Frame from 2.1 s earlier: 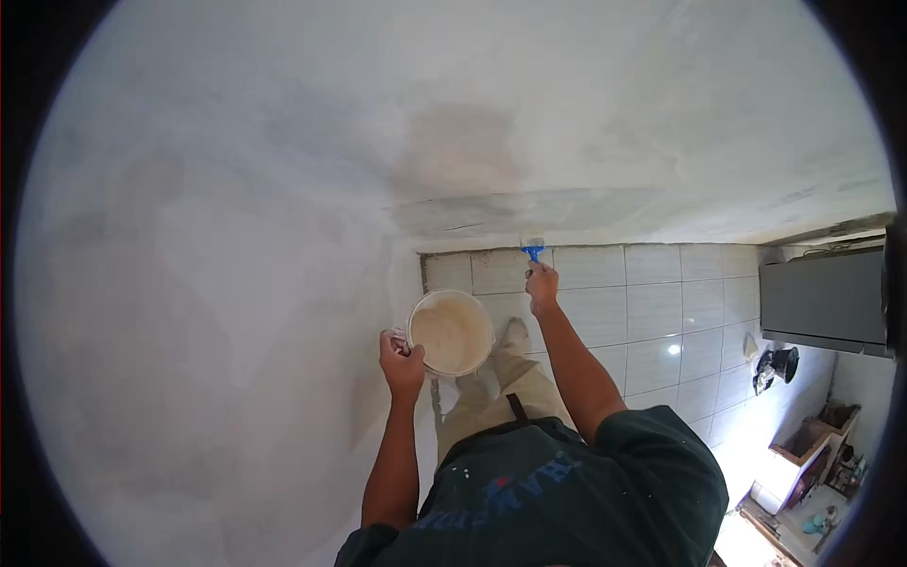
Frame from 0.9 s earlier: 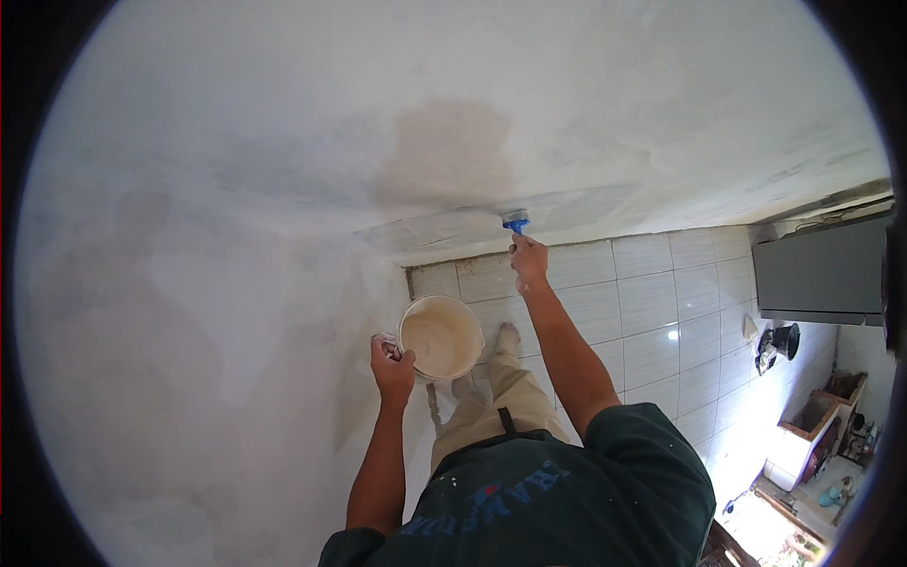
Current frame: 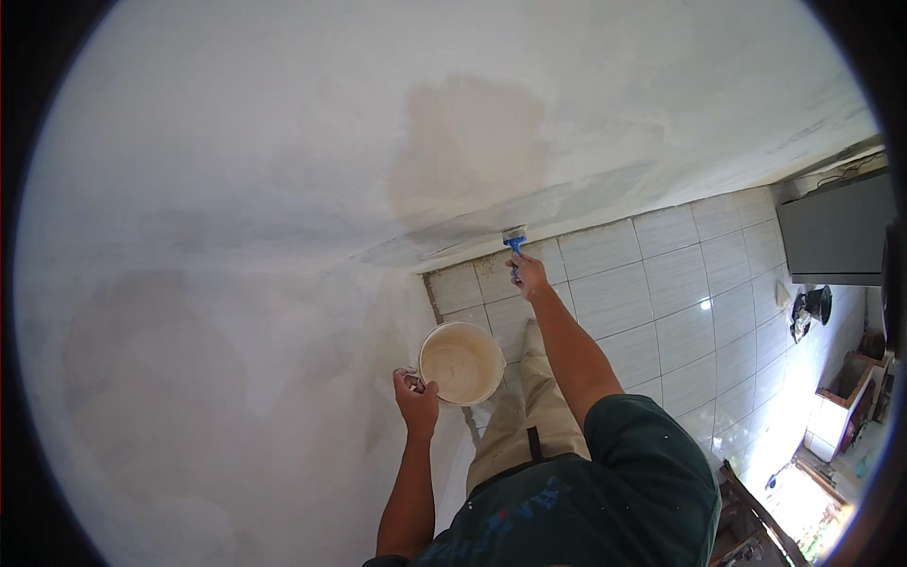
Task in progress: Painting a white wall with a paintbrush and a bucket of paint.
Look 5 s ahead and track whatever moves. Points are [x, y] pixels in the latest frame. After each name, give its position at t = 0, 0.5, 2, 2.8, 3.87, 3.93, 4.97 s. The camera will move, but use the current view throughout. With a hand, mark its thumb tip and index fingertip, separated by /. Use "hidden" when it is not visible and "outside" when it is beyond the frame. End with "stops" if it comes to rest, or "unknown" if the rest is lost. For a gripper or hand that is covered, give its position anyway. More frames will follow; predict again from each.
white plastic paint bucket: [461, 364] [452, 368] [439, 373] [443, 367] [451, 379] [451, 378] [474, 351]
blue-handled paintbrush: [514, 242] [486, 249] [450, 243] [507, 277] [444, 253] [452, 263] [495, 295]
left hand: [433, 386]/[416, 374] [425, 391]/[408, 379] [418, 394]/[397, 388] [421, 392]/[402, 383] [436, 403]/[417, 397] [437, 402]/[419, 397] [447, 371]/[431, 359]
right hand: [512, 255]/[507, 260] [494, 270]/[488, 267] [459, 273]/[451, 268] [504, 290]/[501, 289] [449, 272]/[445, 272] [455, 279]/[452, 280] [503, 317]/[510, 316]

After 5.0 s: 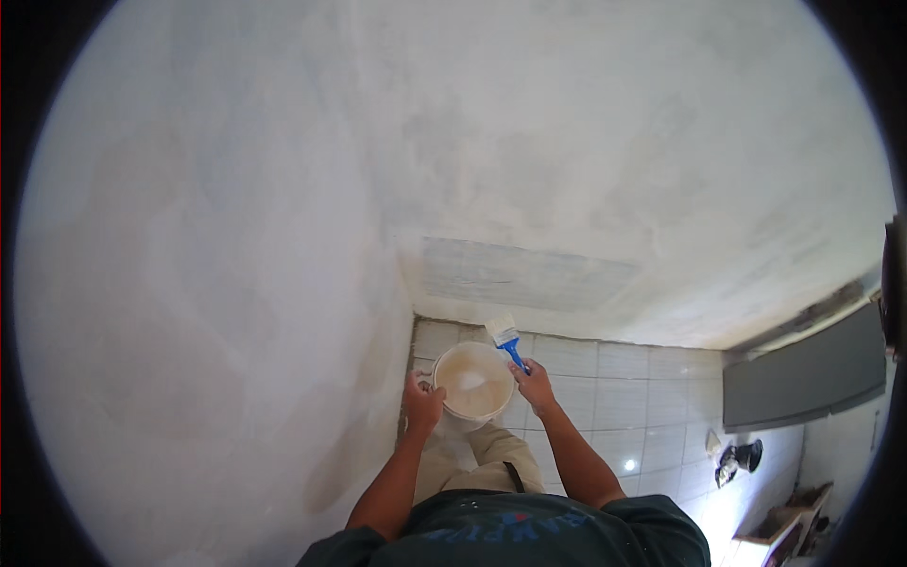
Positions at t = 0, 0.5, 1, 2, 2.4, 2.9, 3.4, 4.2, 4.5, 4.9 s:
white plastic paint bucket: [473, 383] [605, 401] [711, 429] [716, 408] [720, 387] [692, 360] [654, 348] [645, 354] stops
blue-handled paintbrush: [509, 343] [676, 370] [731, 452] [716, 416] [730, 402] [716, 370] [656, 322] [648, 334] [689, 316] [650, 351]
left hand: [440, 391]/[428, 375] [571, 383]/[559, 380] [683, 424]/[669, 430] [706, 389]/[698, 387] [711, 368]/[704, 363] [687, 348]/[683, 346] [659, 342]/[652, 338] stops
right hand: [509, 364]/[512, 367] [644, 403]/[657, 394] [743, 471]/[747, 457] [721, 437]/[720, 430] [730, 423]/[725, 418] [711, 381]/[709, 376] [657, 332]/[651, 334] [650, 340]/[642, 344] [692, 327]/[684, 328] [651, 347]/[644, 352]

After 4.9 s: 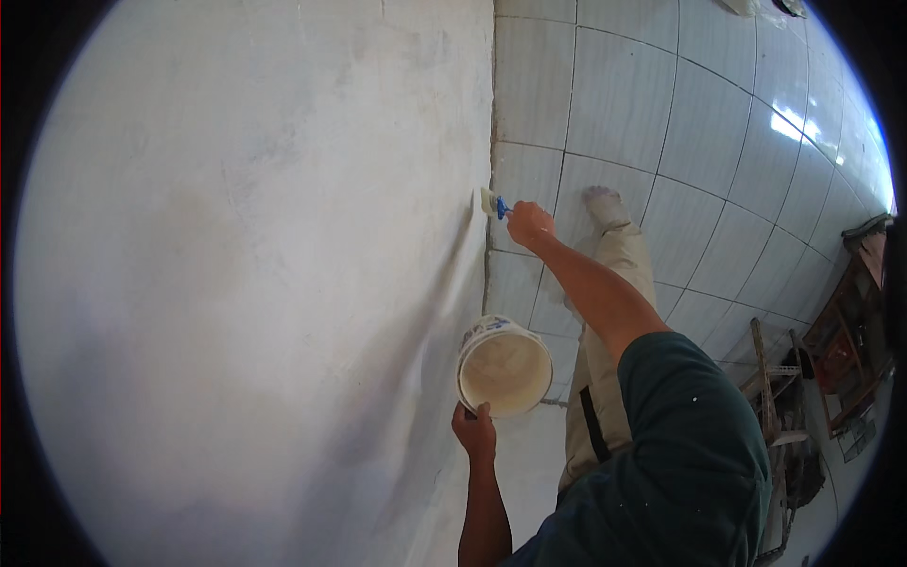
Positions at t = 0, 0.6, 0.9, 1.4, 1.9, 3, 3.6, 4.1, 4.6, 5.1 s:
white plastic paint bucket: [505, 369] [499, 347] [502, 354] [504, 356] [507, 367] [573, 500] [531, 506] [500, 458] [489, 421] [480, 408]
blue-handled paintbrush: [500, 207] [446, 249] [472, 212] [449, 235] [410, 283] [569, 448] [535, 459] [540, 469] [496, 280] [452, 317]
left hand: [483, 407]/[477, 399] [481, 384]/[476, 376] [484, 398]/[480, 391] [490, 394]/[485, 388] [493, 403]/[488, 398] [537, 501]/[530, 500] [513, 505]/[510, 505] [493, 469]/[498, 472] [481, 446]/[482, 445] [474, 438]/[472, 430]
right hand: [493, 222]/[503, 226] [462, 246]/[467, 243] [484, 225]/[491, 230] [465, 239]/[471, 239] [437, 293]/[441, 290] [596, 456]/[601, 446] [553, 466]/[545, 448] [571, 478]/[570, 467] [510, 301]/[503, 291] [482, 332]/[466, 319]

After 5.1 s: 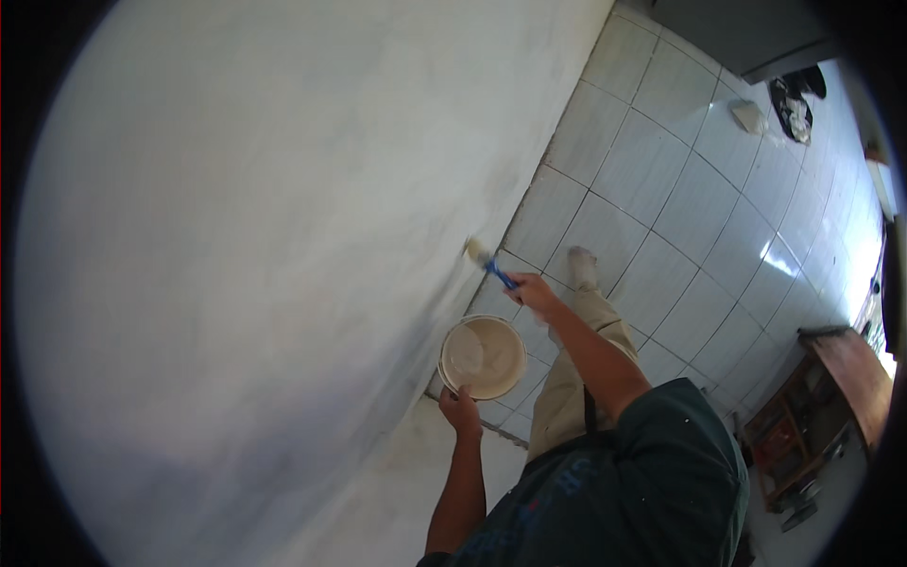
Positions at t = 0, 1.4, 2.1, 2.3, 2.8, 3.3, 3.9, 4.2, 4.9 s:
white plastic paint bucket: [482, 357] [480, 344] [504, 315] [507, 311] [558, 273] [640, 227] [652, 181] [612, 179] [588, 172]
blue-handled paintbrush: [490, 265] [491, 235] [546, 206] [506, 209] [614, 232] [626, 192] [630, 189] [618, 194] [605, 173]
left hand: [466, 385]/[464, 379] [473, 369]/[468, 363] [496, 341]/[489, 337] [493, 336]/[487, 332] [518, 289]/[509, 298] [598, 230]/[585, 237] [622, 193]/[615, 197] [589, 202]/[585, 206] [587, 201]/[581, 197]
right hand: [511, 287]/[500, 273] [499, 245]/[505, 250] [547, 215]/[552, 220] [513, 219]/[520, 226] [644, 249]/[638, 242] [637, 221]/[634, 209] [645, 198]/[645, 198] [640, 201]/[632, 198] [618, 184]/[614, 183]

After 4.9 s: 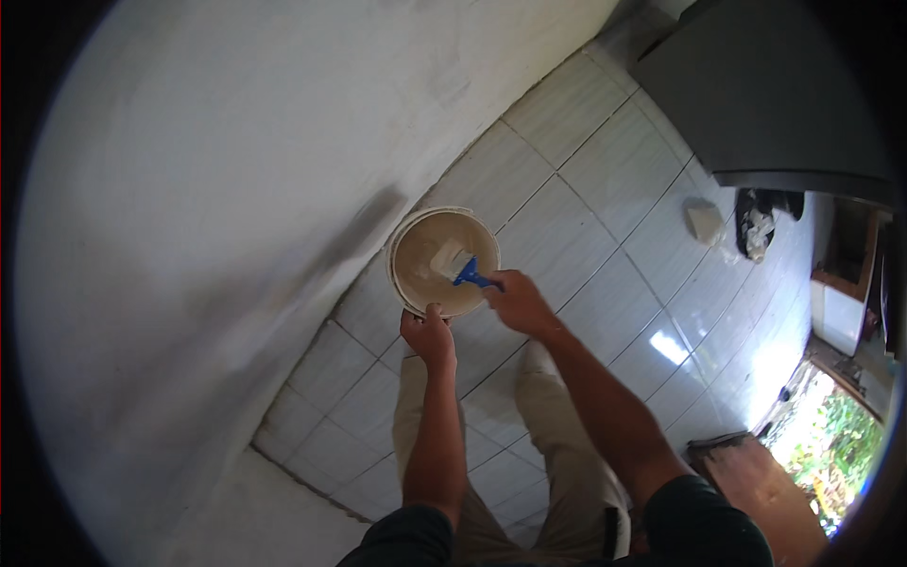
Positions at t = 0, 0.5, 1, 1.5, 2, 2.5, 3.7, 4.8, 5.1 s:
white plastic paint bucket: [444, 262] [437, 278] [407, 291] [391, 287] [413, 282] [417, 268] [443, 285] [442, 276] [411, 273]
blue-handled paintbrush: [468, 272] [435, 212] [382, 220] [391, 215] [428, 202] [350, 227] [451, 278] [443, 262] [461, 222]
left hand: [430, 306]/[425, 297] [430, 311]/[428, 305] [405, 324]/[403, 319] [395, 323]/[392, 316] [403, 316]/[399, 312] [403, 307]/[399, 302] [415, 310]/[414, 318] [416, 301]/[414, 305] [404, 304]/[401, 303]
right hand: [482, 294]/[479, 287] [440, 240]/[437, 241] [405, 241]/[404, 232] [403, 237]/[406, 236] [430, 217]/[430, 214] [384, 244]/[390, 240] [476, 291]/[475, 290] [470, 273]/[464, 272] [479, 244]/[473, 245]

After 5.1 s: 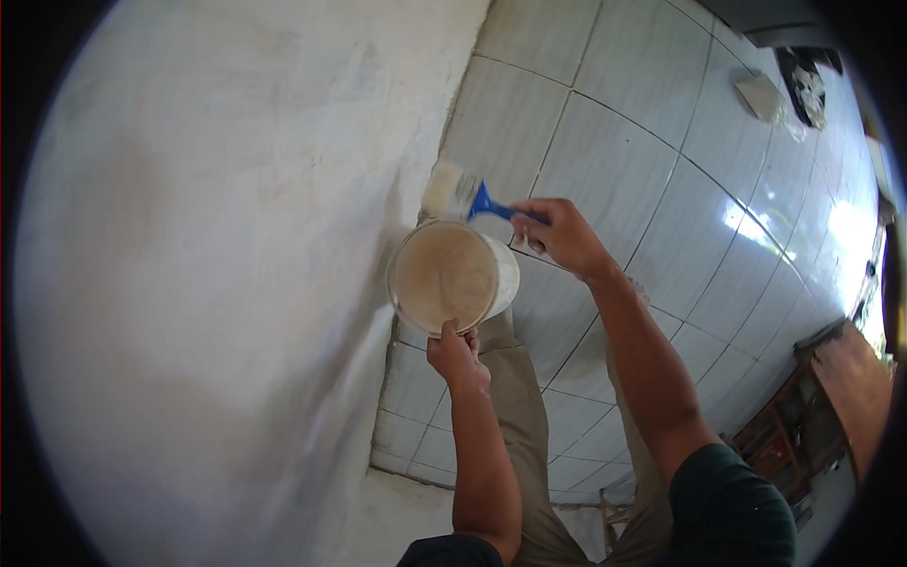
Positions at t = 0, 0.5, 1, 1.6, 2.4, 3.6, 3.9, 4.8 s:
white plastic paint bucket: [449, 278] [446, 286] [448, 276] [464, 282] [476, 276] [491, 280] [471, 286] [458, 301]
blue-handled paintbrush: [480, 203] [416, 220] [461, 155] [441, 180] [506, 248] [493, 297] [495, 240] [449, 172]
left hand: [455, 318]/[452, 315] [450, 317]/[449, 313] [452, 313]/[446, 309] [466, 319]/[460, 321] [460, 315]/[458, 312] [468, 322]/[469, 326] [465, 323]/[456, 318] [468, 337]/[459, 336]
right hand: [513, 223]/[508, 223] [453, 217]/[452, 207] [469, 167]/[475, 169] [451, 189]/[456, 189] [537, 251]/[540, 248] [536, 291]/[517, 286] [545, 259]/[524, 255] [468, 188]/[468, 183]

